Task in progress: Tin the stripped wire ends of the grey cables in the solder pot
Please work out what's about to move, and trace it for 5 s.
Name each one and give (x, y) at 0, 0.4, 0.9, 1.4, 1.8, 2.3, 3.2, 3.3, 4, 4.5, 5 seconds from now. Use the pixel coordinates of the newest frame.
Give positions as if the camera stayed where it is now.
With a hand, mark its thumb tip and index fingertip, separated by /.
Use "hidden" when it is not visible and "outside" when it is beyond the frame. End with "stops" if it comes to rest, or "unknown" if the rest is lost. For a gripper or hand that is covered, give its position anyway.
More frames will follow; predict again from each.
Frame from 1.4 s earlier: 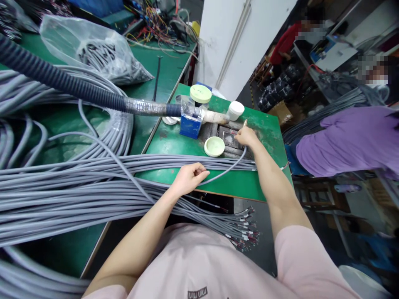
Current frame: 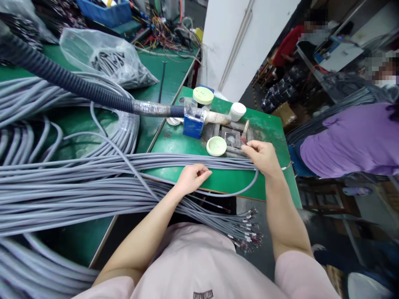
grey cable with stripped wire ends: (242, 191) (232, 210) (230, 202) (232, 210) (234, 215) (230, 217) (230, 218) (230, 220) (228, 223) (229, 220) (227, 216)
left hand: (211, 172)/(208, 177) (225, 181)/(221, 177) (226, 184)/(226, 188) (237, 193)/(235, 197) (241, 203)/(235, 209) (238, 201)/(231, 206) (241, 203)/(232, 207) (242, 204)/(234, 207) (239, 209)/(238, 213) (239, 205)/(237, 207) (229, 194)/(231, 197)
right hand: (242, 147)/(248, 156) (224, 176)/(225, 184) (228, 198)/(222, 205) (238, 193)/(238, 188) (239, 189)/(236, 196) (273, 177)/(266, 183) (251, 183)/(244, 183) (243, 192)/(235, 186) (267, 175)/(266, 179) (237, 193)/(235, 190) (243, 190)/(238, 190)

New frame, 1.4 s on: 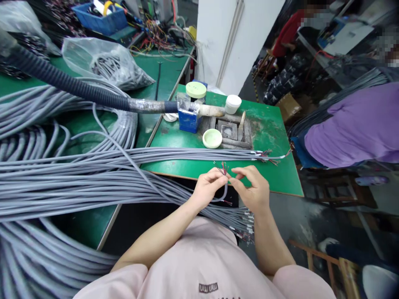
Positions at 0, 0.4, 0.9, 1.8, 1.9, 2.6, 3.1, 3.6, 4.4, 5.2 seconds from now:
grey cable with stripped wire ends: (224, 194) (226, 198) (222, 201) (222, 202) (222, 203) (222, 207) (222, 204) (220, 201) stops
left hand: (229, 178)/(227, 183) (232, 188)/(228, 194) (229, 185)/(224, 192) (231, 187)/(225, 193) (232, 187)/(227, 193) (231, 193)/(232, 198) (230, 190)/(231, 193) (220, 179)/(224, 184) (218, 180)/(223, 185) (218, 170)/(222, 169)
right hand: (229, 178)/(229, 174) (230, 173)/(227, 180) (262, 160)/(256, 167) (242, 168)/(236, 168) (234, 177)/(227, 172) (255, 158)/(255, 163) (229, 178)/(228, 176) (234, 175)/(230, 176) (231, 180)/(226, 178) (225, 182)/(216, 178)

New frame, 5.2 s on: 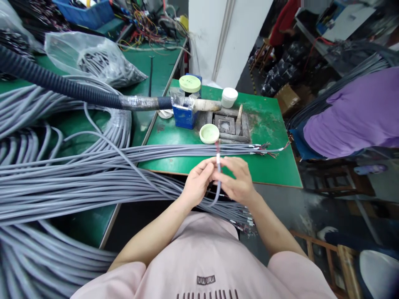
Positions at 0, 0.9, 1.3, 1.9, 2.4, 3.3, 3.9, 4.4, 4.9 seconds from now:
grey cable with stripped wire ends: (217, 195) (222, 164) (218, 162) (221, 158) (211, 136) (211, 139) (226, 204) (223, 206) (223, 207)
left hand: (214, 165)/(219, 164) (224, 180)/(217, 185) (224, 182)/(215, 186) (223, 182)/(215, 186) (224, 181)/(216, 186) (224, 181)/(218, 186) (213, 163)/(222, 175) (218, 174)/(223, 181) (217, 173)/(224, 180)
right hand: (222, 177)/(214, 173) (215, 121)/(212, 121) (207, 122)/(206, 124) (211, 117)/(209, 120) (235, 98)/(234, 104) (232, 103)/(231, 107) (224, 194)/(210, 201) (225, 201)/(212, 203) (225, 203)/(211, 202)

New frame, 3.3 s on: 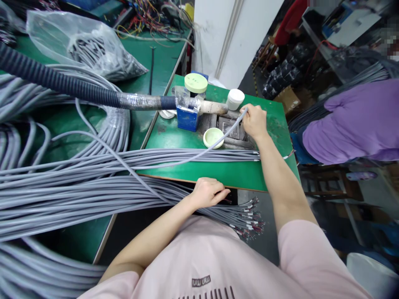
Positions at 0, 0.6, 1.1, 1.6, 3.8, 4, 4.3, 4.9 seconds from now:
grey cable with stripped wire ends: (215, 144) (235, 223) (231, 224) (230, 225) hidden hidden hidden hidden
left hand: (229, 192)/(221, 196) (223, 179)/(229, 188) (228, 190)/(230, 194) (226, 190)/(231, 194) (271, 272)/(278, 254) (251, 210)/(253, 200) (204, 159)/(203, 153) (206, 159)/(205, 157)
right hand: (240, 108)/(238, 112) (231, 210)/(218, 218) (232, 217)/(219, 219) (232, 218)/(218, 219) unknown

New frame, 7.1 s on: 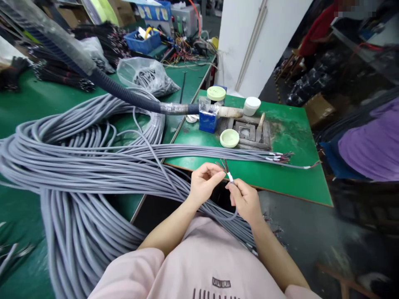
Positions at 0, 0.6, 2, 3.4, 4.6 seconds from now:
grey cable with stripped wire ends: (235, 214) (234, 212) (235, 215) (242, 208) (245, 177)
left hand: (226, 172)/(223, 172) (229, 169)/(226, 167) (230, 172)/(227, 176) (242, 174)/(238, 175) (219, 159)/(219, 160)
right hand: (230, 184)/(227, 192) (229, 182)/(228, 189) (228, 180)/(222, 184) (243, 173)/(237, 171) (237, 135)/(241, 140)

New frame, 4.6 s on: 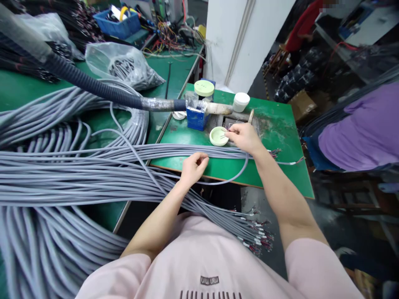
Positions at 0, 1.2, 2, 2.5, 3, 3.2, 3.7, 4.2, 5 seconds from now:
grey cable with stripped wire ends: (234, 177) (238, 164) (233, 162) (234, 162) (236, 162) (238, 169) (233, 191) (226, 196) (231, 202)
left hand: (208, 160)/(209, 159) (206, 159)/(206, 162) (206, 158)/(206, 161) (206, 158)/(206, 161) (206, 158)/(205, 161) (207, 158)/(206, 161) (228, 166)/(226, 164) (231, 171)/(227, 171) (238, 186)/(237, 189)
right hand: (226, 133)/(230, 139) (240, 124)/(243, 127) (238, 127)/(240, 128) (239, 126)/(241, 127) (240, 124)/(243, 128) (242, 126)/(248, 133) (228, 160)/(233, 169) (232, 170)/(229, 160) (240, 169)/(238, 174)

